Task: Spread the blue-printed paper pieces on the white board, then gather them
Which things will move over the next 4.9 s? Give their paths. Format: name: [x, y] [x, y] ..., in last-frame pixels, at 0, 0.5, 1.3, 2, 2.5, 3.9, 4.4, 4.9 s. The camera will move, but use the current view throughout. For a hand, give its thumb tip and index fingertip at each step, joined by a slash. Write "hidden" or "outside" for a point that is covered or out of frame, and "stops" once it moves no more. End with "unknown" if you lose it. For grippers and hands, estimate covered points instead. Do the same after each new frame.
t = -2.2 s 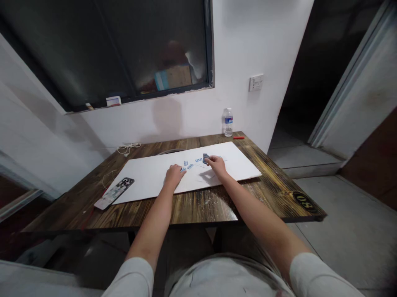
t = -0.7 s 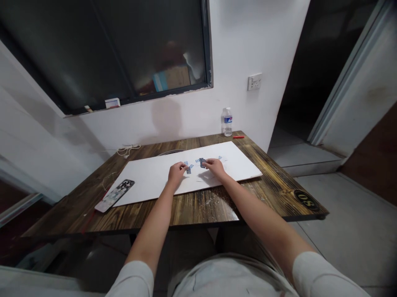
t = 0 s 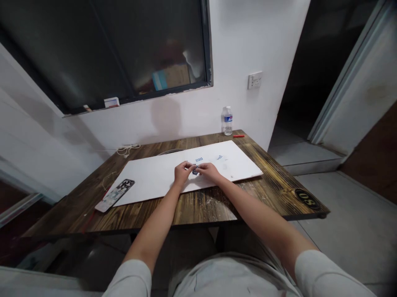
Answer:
stack of blue-printed paper pieces: [195, 170] [206, 158] [201, 166] [198, 166] [206, 158] [207, 158] [212, 155] [212, 155]
left hand: [194, 164]/[193, 167] [192, 171]/[194, 169] [186, 170]/[190, 165] [198, 170]/[201, 163] [186, 162]/[185, 157] [205, 166]/[210, 162] [193, 160]/[195, 154] [193, 163]/[195, 164]
right hand: [195, 170]/[196, 172] [206, 159]/[206, 162] [202, 166]/[201, 169] [199, 166]/[197, 169] [206, 157]/[207, 163] [207, 157]/[207, 162] [212, 152]/[212, 158] [213, 153]/[213, 159]

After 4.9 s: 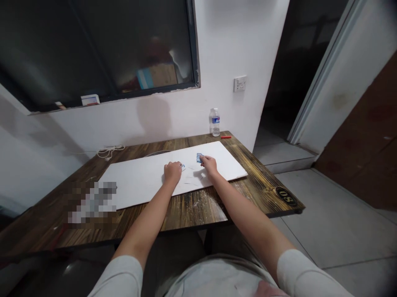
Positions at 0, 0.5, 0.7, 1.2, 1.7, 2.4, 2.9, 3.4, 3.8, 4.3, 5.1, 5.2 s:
stack of blue-printed paper pieces: [199, 158] [199, 158] [199, 159] [195, 161] [191, 165] [185, 167] [177, 162] [177, 162] [176, 162] [177, 163] [184, 165] [184, 165]
blue-printed paper piece: [208, 158] [208, 158] [208, 158] [208, 158] [208, 158] [208, 158] [208, 158] [208, 161] [206, 162] [206, 164] [188, 169] hidden
left hand: [180, 166]/[182, 166] [180, 170]/[182, 165] [180, 171]/[182, 165] [177, 166]/[179, 168] [182, 166]/[181, 164] [186, 170]/[184, 168] [179, 164]/[176, 163] [178, 165]/[175, 164] [177, 165]/[174, 164] [178, 165]/[175, 164] [185, 168]/[182, 166] [185, 168]/[181, 166]
right hand: [200, 156]/[200, 161] [200, 156]/[200, 162] [200, 156]/[200, 162] [196, 158]/[197, 165] [192, 163]/[194, 169] [186, 166]/[185, 168] [208, 159]/[205, 155] [205, 164]/[202, 165] [205, 163]/[204, 160] [207, 163]/[207, 166] [189, 168]/[186, 170] [188, 169]/[186, 170]

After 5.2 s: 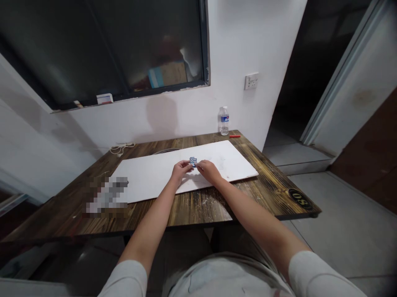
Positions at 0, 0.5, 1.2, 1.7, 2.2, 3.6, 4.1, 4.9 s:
right hand: [197, 166]/[194, 167] [195, 169]/[190, 164] [221, 159]/[221, 157] [222, 160]/[221, 158] [226, 159]/[225, 160] [197, 163]/[199, 161] [219, 165]/[220, 161] [220, 162]/[219, 162]

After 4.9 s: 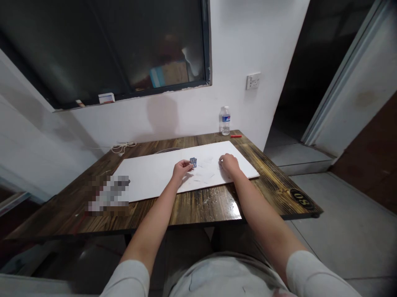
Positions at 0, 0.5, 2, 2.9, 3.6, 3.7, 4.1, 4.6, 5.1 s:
blue-printed paper piece: hidden hidden hidden [218, 168] [218, 166] [217, 165] [203, 165] hidden hidden
left hand: [195, 165]/[191, 163] [195, 164]/[191, 163] [199, 170]/[197, 169] [189, 160]/[186, 161] [190, 160]/[187, 162] [190, 160]/[188, 162] [194, 162]/[190, 163] stops
right hand: [221, 162]/[220, 162] [217, 162]/[219, 161] [198, 169]/[202, 168] [217, 170]/[221, 165] [218, 167]/[220, 165] [217, 166]/[218, 163] [203, 163]/[205, 163] [196, 166]/[193, 167] [195, 166]/[190, 165]

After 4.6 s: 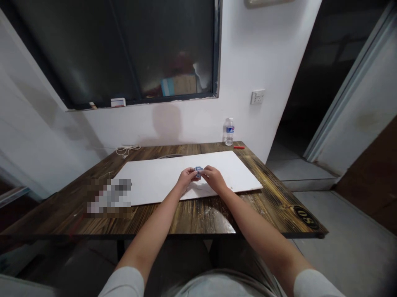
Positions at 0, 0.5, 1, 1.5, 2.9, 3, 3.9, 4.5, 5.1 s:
stack of blue-printed paper pieces: [198, 172] [196, 171] [200, 174] [198, 175] [190, 170] [190, 170] [196, 170] [193, 170] [193, 169]
blue-printed paper piece: hidden hidden hidden hidden [212, 183] [212, 182] [200, 172] hidden hidden
left hand: [199, 171]/[196, 172] [197, 171]/[195, 170] [200, 176]/[197, 177] [202, 179]/[202, 176] [193, 168]/[187, 169] [193, 168]/[187, 168] [198, 171]/[193, 173] [194, 168]/[191, 169] [195, 167]/[191, 169]
right hand: [200, 173]/[197, 175] [199, 173]/[194, 173] [200, 172]/[200, 173] [200, 174]/[203, 170] [214, 188]/[214, 183] [214, 187]/[214, 182] [200, 173]/[195, 171] [205, 190]/[202, 182] [211, 193]/[206, 186]

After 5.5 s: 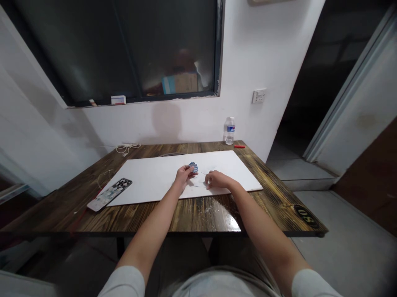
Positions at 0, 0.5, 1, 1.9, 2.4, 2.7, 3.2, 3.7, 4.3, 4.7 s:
right hand: [208, 189]/[206, 184] [207, 187]/[202, 183] [207, 181]/[202, 183] [199, 172]/[204, 175] [195, 182]/[199, 179] [197, 186]/[197, 185] [197, 185]/[199, 185] [194, 197]/[199, 188] [194, 191]/[197, 194] [200, 169]/[202, 172]

